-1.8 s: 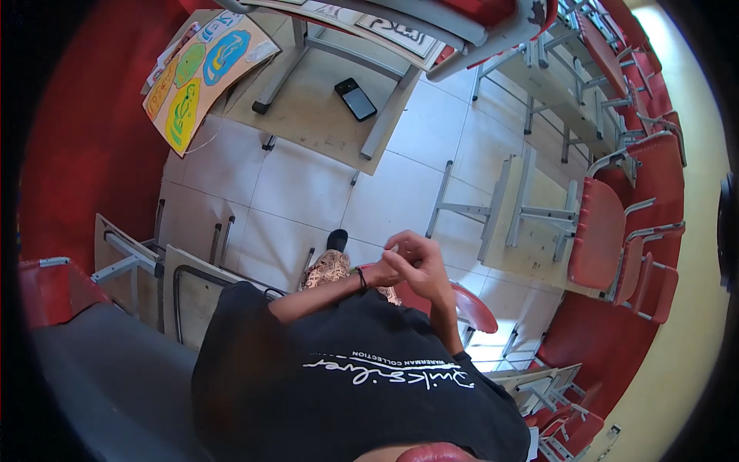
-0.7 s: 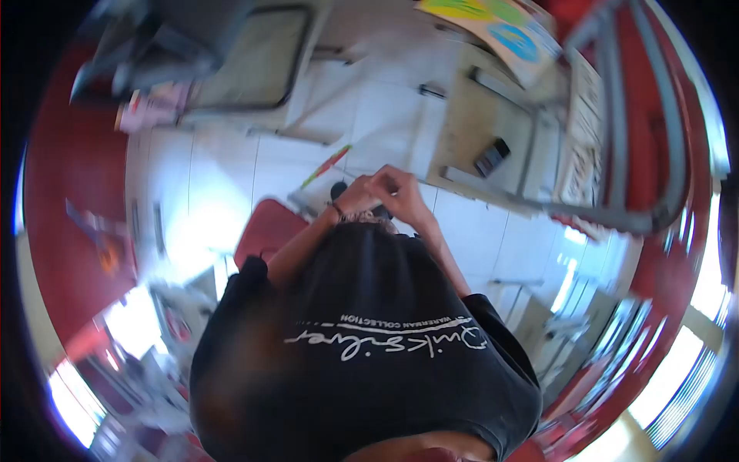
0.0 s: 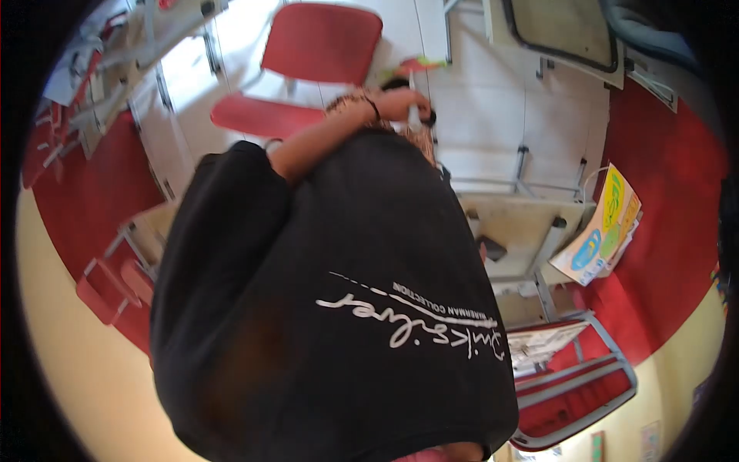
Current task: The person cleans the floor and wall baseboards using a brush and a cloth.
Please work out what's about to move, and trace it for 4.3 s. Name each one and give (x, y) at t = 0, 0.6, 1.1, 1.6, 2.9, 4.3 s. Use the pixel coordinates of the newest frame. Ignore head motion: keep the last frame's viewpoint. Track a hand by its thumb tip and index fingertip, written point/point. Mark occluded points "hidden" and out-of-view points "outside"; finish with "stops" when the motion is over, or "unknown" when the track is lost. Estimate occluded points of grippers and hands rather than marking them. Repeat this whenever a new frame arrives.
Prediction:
broom with grey handle and red-green head: (412, 87) (416, 108) (407, 102) (417, 93) (405, 77) hidden
left hand: (419, 121)/(426, 114) (421, 152)/(423, 148) (424, 140)/(432, 135) (421, 107)/(425, 99) (397, 75)/(401, 72) unknown
right hand: (482, 246)/(479, 246) (525, 249)/(521, 250) (567, 201)/(567, 200) (588, 107)/(595, 99) unknown

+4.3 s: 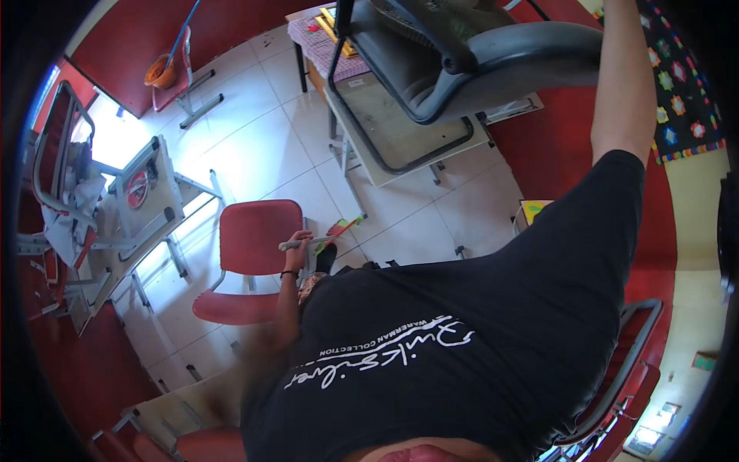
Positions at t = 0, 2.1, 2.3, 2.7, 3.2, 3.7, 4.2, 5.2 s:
broom with grey handle and red-green head: hidden hidden (331, 228) (330, 228) (326, 230) (320, 232) (319, 231) (350, 236)

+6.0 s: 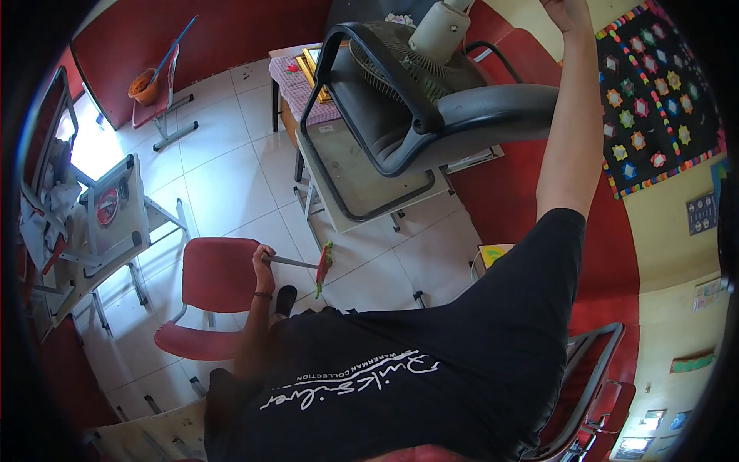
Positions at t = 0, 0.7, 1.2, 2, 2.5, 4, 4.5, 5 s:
broom with grey handle and red-green head: (300, 264) (299, 267) (302, 272) (300, 272) (299, 272) (313, 279) (316, 268) (314, 268)
left hand: (259, 247)/(268, 254) (262, 251)/(269, 258) (283, 251)/(288, 262) (279, 250)/(285, 261) (280, 249)/(286, 261) (302, 247)/(301, 261) (292, 248)/(295, 261) (290, 248)/(298, 259)

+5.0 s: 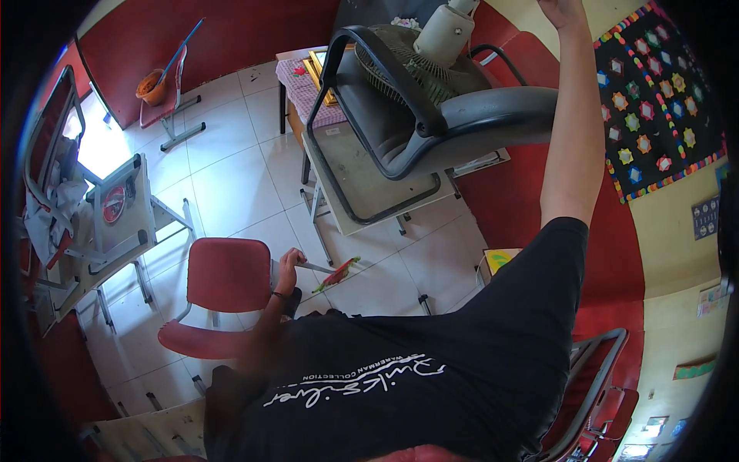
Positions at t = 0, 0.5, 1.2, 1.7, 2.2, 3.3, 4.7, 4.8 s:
broom with grey handle and red-green head: (318, 269) (316, 266) (317, 265) (319, 266) (320, 269) (330, 285) (313, 275) (314, 274)
left hand: (295, 250)/(302, 260) (292, 247)/(301, 254) (293, 247)/(302, 252) (292, 246)/(300, 253) (295, 249)/(304, 259) (313, 253)/(320, 264) (293, 244)/(302, 252) (293, 244)/(301, 252)

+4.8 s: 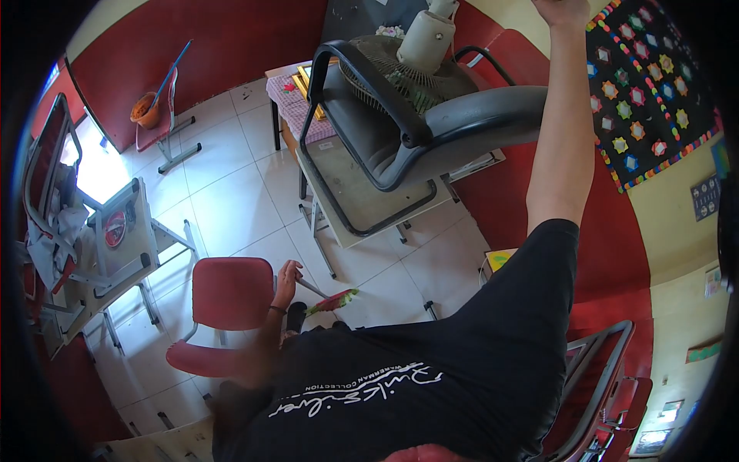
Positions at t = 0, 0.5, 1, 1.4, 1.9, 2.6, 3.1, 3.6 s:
broom with grey handle and red-green head: (314, 289) (314, 291) (338, 300) (330, 296) (303, 280) (310, 291) (330, 304) (310, 302)
left hand: (291, 261)/(301, 269) (292, 263)/(301, 270) (337, 269)/(334, 279) (316, 273)/(314, 286) (291, 261)/(288, 269) (306, 303)/(307, 309) (309, 318)/(307, 318) (294, 319)/(294, 315)
right hand: outside outside outside outside outside (581, 1)/outside (592, 1)/outside (587, 2)/outside

